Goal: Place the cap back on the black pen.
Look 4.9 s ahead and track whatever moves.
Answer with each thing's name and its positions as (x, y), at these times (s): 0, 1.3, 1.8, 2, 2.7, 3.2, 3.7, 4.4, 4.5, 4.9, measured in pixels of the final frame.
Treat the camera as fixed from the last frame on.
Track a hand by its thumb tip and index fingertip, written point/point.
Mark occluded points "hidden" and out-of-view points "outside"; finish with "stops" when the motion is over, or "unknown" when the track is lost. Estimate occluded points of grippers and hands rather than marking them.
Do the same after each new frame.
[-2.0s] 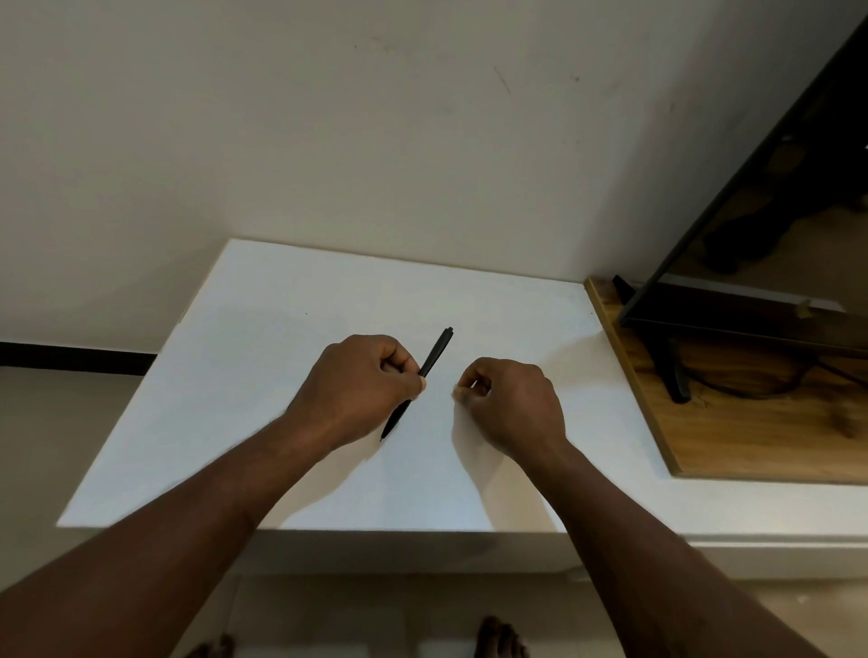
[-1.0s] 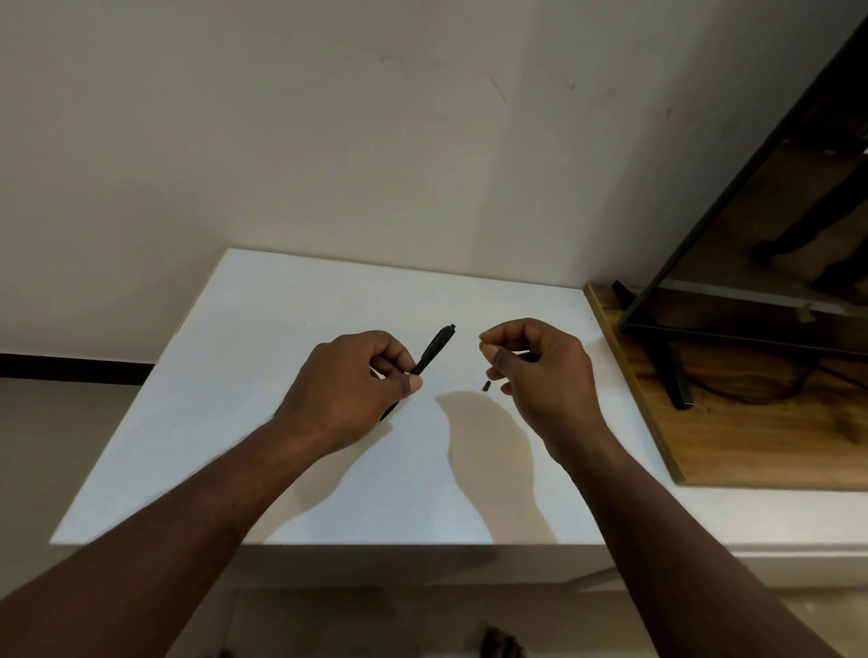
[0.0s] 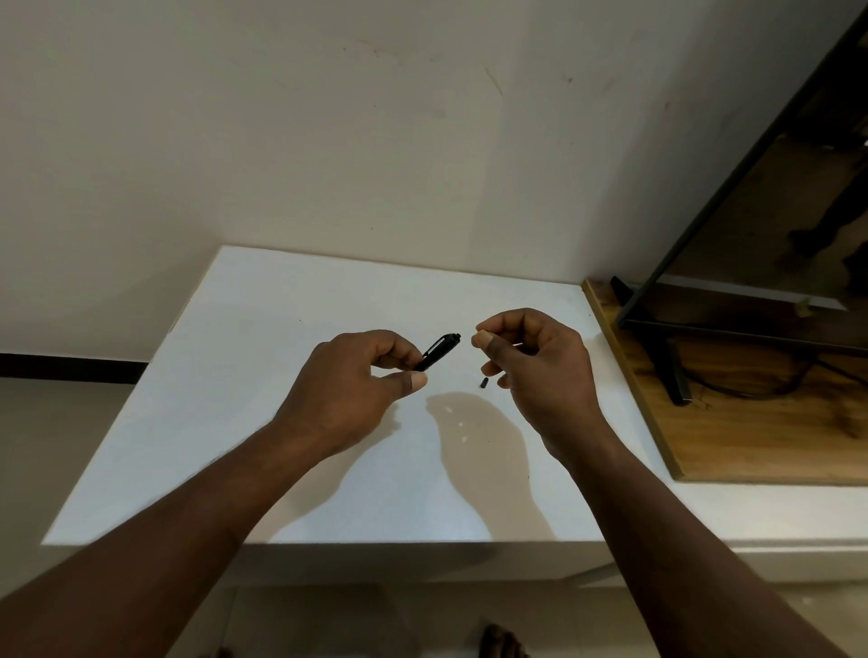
right hand: (482, 337)/(483, 332) (478, 336)/(474, 334) (478, 337)/(474, 334) (477, 338)/(473, 336) (478, 336)/(473, 335) (476, 339)/(472, 339) (476, 350)/(471, 352) (475, 356)/(469, 362) (474, 355)/(469, 362) (482, 339)/(474, 348)

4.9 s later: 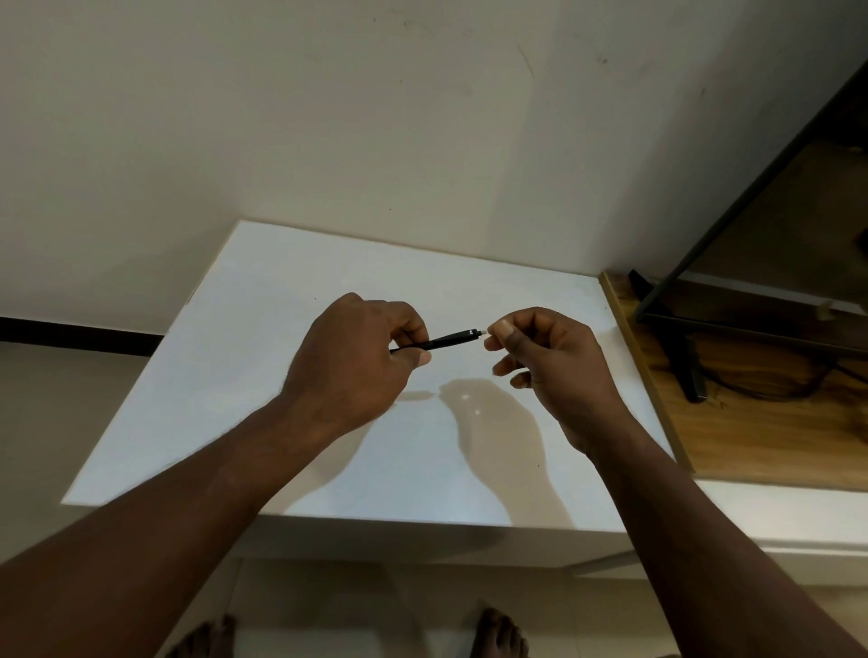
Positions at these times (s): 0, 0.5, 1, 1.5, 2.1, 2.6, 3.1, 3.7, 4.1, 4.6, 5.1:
black pen: (434, 343) (439, 352) (444, 355) (440, 343) (445, 354) (448, 356) (447, 343) (446, 354) (447, 356) (443, 346) (445, 343)
small black pen cap: (500, 368) (500, 368) (500, 368) (500, 368) (500, 368) (500, 368) (500, 368) (500, 368) (498, 371) (494, 325) (493, 324)
left hand: (424, 349)/(424, 346) (432, 353)/(430, 348) (436, 357)/(434, 352) (429, 351)/(427, 346) (435, 356)/(432, 352) (440, 359)/(435, 357) (435, 353)/(428, 351) (435, 358)/(429, 377) (435, 360)/(429, 376) (432, 356)/(424, 362) (430, 353)/(425, 355)
right hand: (501, 325)/(492, 334) (500, 329)/(490, 348) (497, 327)/(492, 361) (497, 326)/(492, 337) (497, 333)/(492, 358) (494, 332)/(503, 375) (540, 294)/(509, 365) (510, 370)/(501, 355) (505, 376)/(492, 374) (510, 327)/(501, 318) (509, 324)/(497, 318)

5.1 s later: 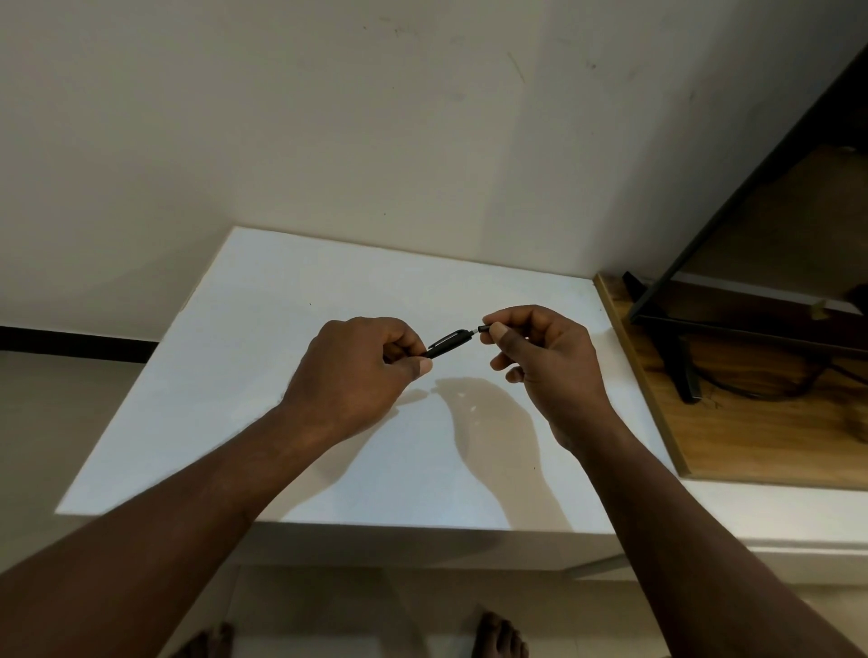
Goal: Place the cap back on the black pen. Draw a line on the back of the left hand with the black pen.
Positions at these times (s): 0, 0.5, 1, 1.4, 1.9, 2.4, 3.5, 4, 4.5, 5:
black pen: (438, 347) (438, 348) (439, 349) (441, 349) (446, 357) (443, 349) (447, 351) (468, 362) (513, 358) (518, 365)
small black pen cap: (484, 328) (480, 333) (475, 337) (479, 337) (481, 347) (481, 334) hidden hidden (550, 304) (571, 317)
left hand: (423, 358)/(419, 360) (422, 358)/(418, 360) (422, 357)/(419, 360) (427, 358)/(422, 359) (430, 363)/(425, 363) (428, 359)/(423, 360) (441, 362)/(430, 360) (455, 378)/(456, 370) (459, 373)/(460, 383) (454, 398)/(470, 413)
right hand: (502, 328)/(489, 322) (495, 330)/(486, 324) (491, 333)/(482, 330) (492, 330)/(485, 334) (482, 324)/(483, 360) (497, 327)/(487, 333) (487, 319)/(483, 338) (516, 294)/(485, 315) (560, 300)/(522, 318) (565, 305)/(542, 351)

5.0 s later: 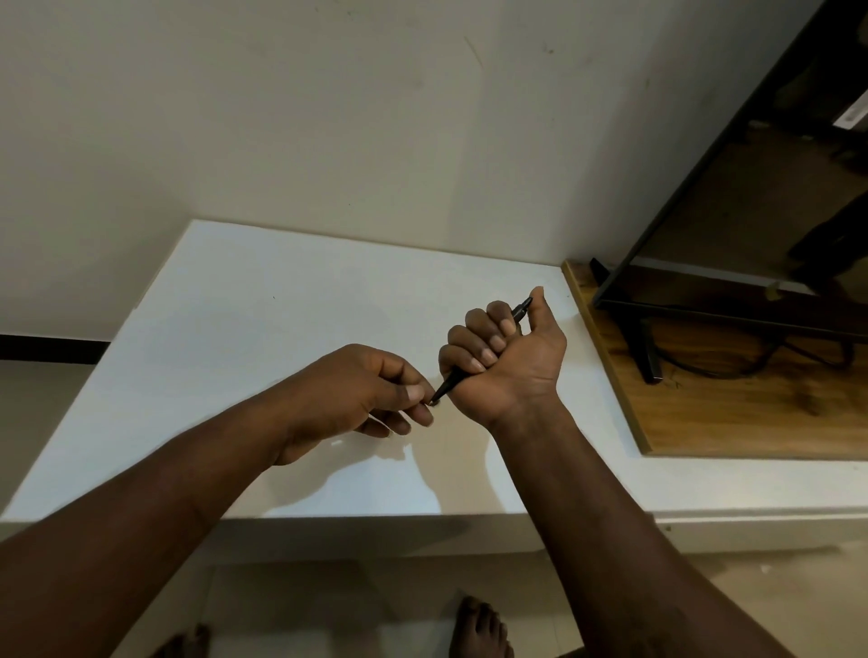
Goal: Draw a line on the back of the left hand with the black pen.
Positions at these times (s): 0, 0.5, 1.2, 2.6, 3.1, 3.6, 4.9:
small black pen cap: (529, 301) (535, 303) (528, 292) (529, 297) (528, 296) (528, 295) (514, 280)
left hand: (418, 387)/(435, 400) (405, 413)/(423, 415) (413, 421)/(425, 416) (413, 413)/(424, 409) (415, 414)/(427, 407) (416, 412)/(423, 408) (423, 407)/(433, 401)
right hand: (526, 290)/(504, 336) (526, 289)/(512, 335) (517, 281)/(506, 330) (518, 285)/(507, 331) (517, 283)/(503, 333) (518, 281)/(507, 331) (508, 265)/(495, 327)

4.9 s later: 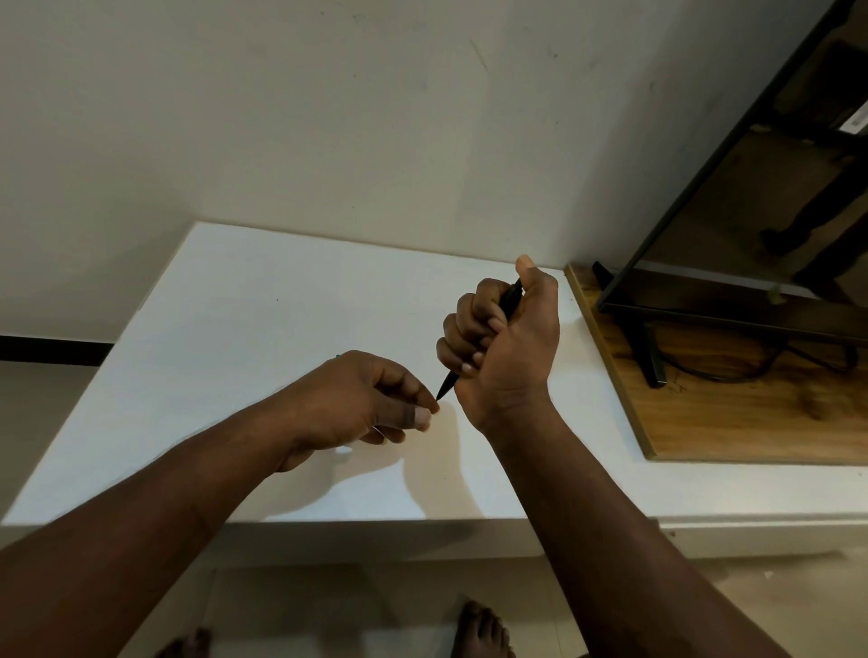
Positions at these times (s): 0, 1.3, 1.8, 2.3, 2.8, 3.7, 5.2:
small black pen cap: (519, 284) (516, 285) (521, 283) (521, 283) (525, 283) (530, 284) (547, 302)
right hand: (513, 268)/(500, 331) (510, 269)/(495, 332) (511, 267)/(498, 333) (512, 266)/(498, 330) (519, 266)/(502, 329) (522, 269)/(503, 329) (540, 285)/(521, 334)

